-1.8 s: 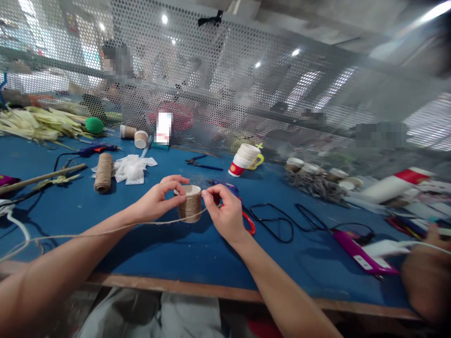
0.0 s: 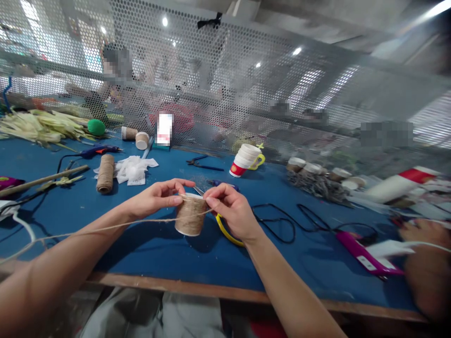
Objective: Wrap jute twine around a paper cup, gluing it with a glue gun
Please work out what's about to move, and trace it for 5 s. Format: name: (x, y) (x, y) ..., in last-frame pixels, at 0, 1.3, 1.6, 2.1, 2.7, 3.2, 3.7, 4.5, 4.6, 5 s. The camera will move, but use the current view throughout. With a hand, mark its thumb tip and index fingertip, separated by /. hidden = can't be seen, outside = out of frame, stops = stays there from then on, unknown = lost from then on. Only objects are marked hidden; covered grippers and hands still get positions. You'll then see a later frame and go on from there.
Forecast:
twine-wrapped paper cup: (190, 215) (188, 213) (187, 215) (187, 209) (186, 208) (182, 199) stops
blue hot glue gun: (227, 186) (227, 186) (227, 186) (227, 186) (229, 179) (216, 192) (213, 197) (214, 196) (215, 195) (218, 195)
long strand of jute twine: (166, 221) (167, 237) (166, 237) (162, 226) (162, 227) (160, 221) stops
left hand: (184, 199)/(183, 199) (194, 210)/(193, 204) (190, 205)/(189, 206) (185, 200)/(183, 200) (183, 199)/(182, 200) (180, 190)/(176, 192) stops
right hand: (208, 198)/(213, 200) (197, 202)/(200, 203) (194, 203)/(198, 206) (208, 197)/(206, 185) (229, 190)/(230, 188) (209, 202)/(212, 208) (208, 206)/(217, 216) (209, 207)/(219, 216) stops

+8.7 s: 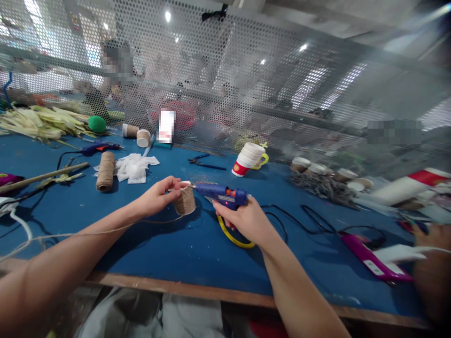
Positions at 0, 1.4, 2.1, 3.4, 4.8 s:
twine-wrapped paper cup: (185, 200) (184, 200) (187, 204) (195, 211) (191, 220)
blue hot glue gun: (224, 194) (229, 185) (233, 189) stops
long strand of jute twine: (162, 221) (162, 223) (163, 227) (152, 210) (113, 207)
left hand: (183, 191)/(177, 194) (183, 193)/(178, 195) (187, 196)/(181, 198) (189, 203)/(186, 206) (185, 201)/(183, 201)
right hand: (213, 204)/(223, 216) (228, 185)/(233, 192) (198, 198)/(197, 201) (209, 192)/(209, 195) (207, 200)/(212, 203)

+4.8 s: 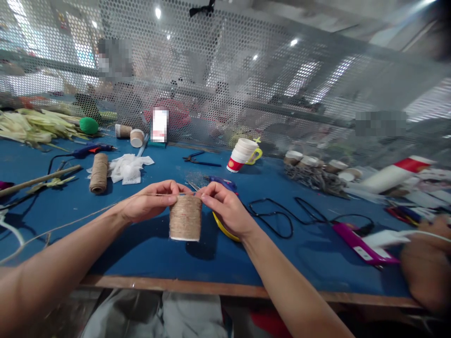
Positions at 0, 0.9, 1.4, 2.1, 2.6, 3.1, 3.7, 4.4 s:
twine-wrapped paper cup: (185, 218) (204, 235) (246, 218) (200, 224) (189, 226) (196, 220) (277, 177) (201, 217)
long strand of jute twine: (106, 208) (120, 175) (172, 161) (174, 181) (141, 208) (184, 177) (181, 168) (195, 174)
left hand: (178, 199)/(176, 199) (154, 154)/(162, 152) (115, 145)/(120, 143) (182, 192)/(178, 198) (194, 213)/(187, 212) (185, 191)/(180, 189) (81, 124)/(86, 132) (205, 148)/(200, 164)
right hand: (201, 196)/(206, 199) (200, 209)/(207, 208) (242, 187)/(249, 190) (203, 201)/(211, 199) (194, 204)/(199, 204) (197, 202)/(202, 203) (289, 169)/(300, 175) (205, 198)/(210, 197)

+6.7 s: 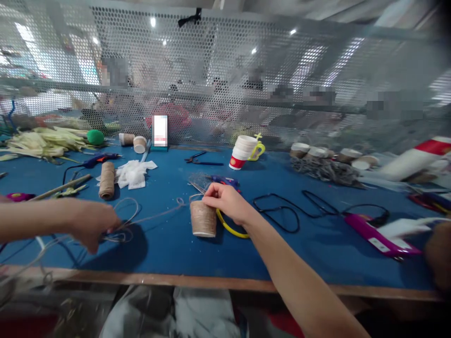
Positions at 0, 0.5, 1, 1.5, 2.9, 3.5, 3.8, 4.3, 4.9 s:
twine-wrapped paper cup: (204, 219) (202, 221) (197, 220) (196, 224) (196, 220) (194, 224) (192, 217) (191, 211) (184, 216)
long strand of jute twine: hidden (169, 159) (185, 161) (183, 167) hidden hidden (183, 162) (177, 166) (177, 166)
right hand: (202, 201)/(206, 200) (201, 202)/(205, 201) (198, 202)/(202, 202) (196, 205)/(201, 204) (197, 203)/(202, 202) (194, 207)/(199, 206) (194, 200)/(198, 200) (193, 192)/(200, 191) (190, 199)/(193, 200)

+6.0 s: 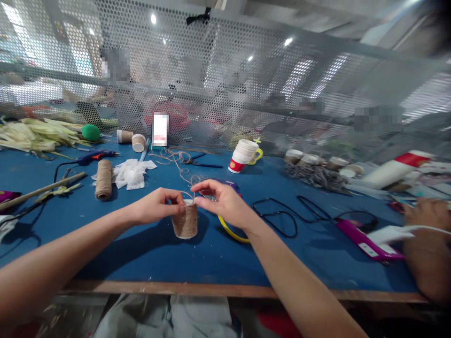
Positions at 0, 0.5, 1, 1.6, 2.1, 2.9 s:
twine-wrapped paper cup: (185, 219) (190, 216) (186, 204) (218, 171) (188, 196) (186, 196)
blue hot glue gun: (230, 186) (227, 186) (231, 173) (249, 168) (216, 188) (212, 194)
left hand: (184, 209)/(181, 213) (184, 212)/(180, 216) (180, 198)/(174, 202) (209, 167)/(207, 169) (179, 191)/(176, 193) (180, 190)/(177, 194)
right hand: (197, 195)/(197, 190) (230, 194)/(232, 197) (221, 185)/(221, 188) (234, 173)/(234, 173) (207, 196)/(211, 206) (205, 202)/(209, 209)

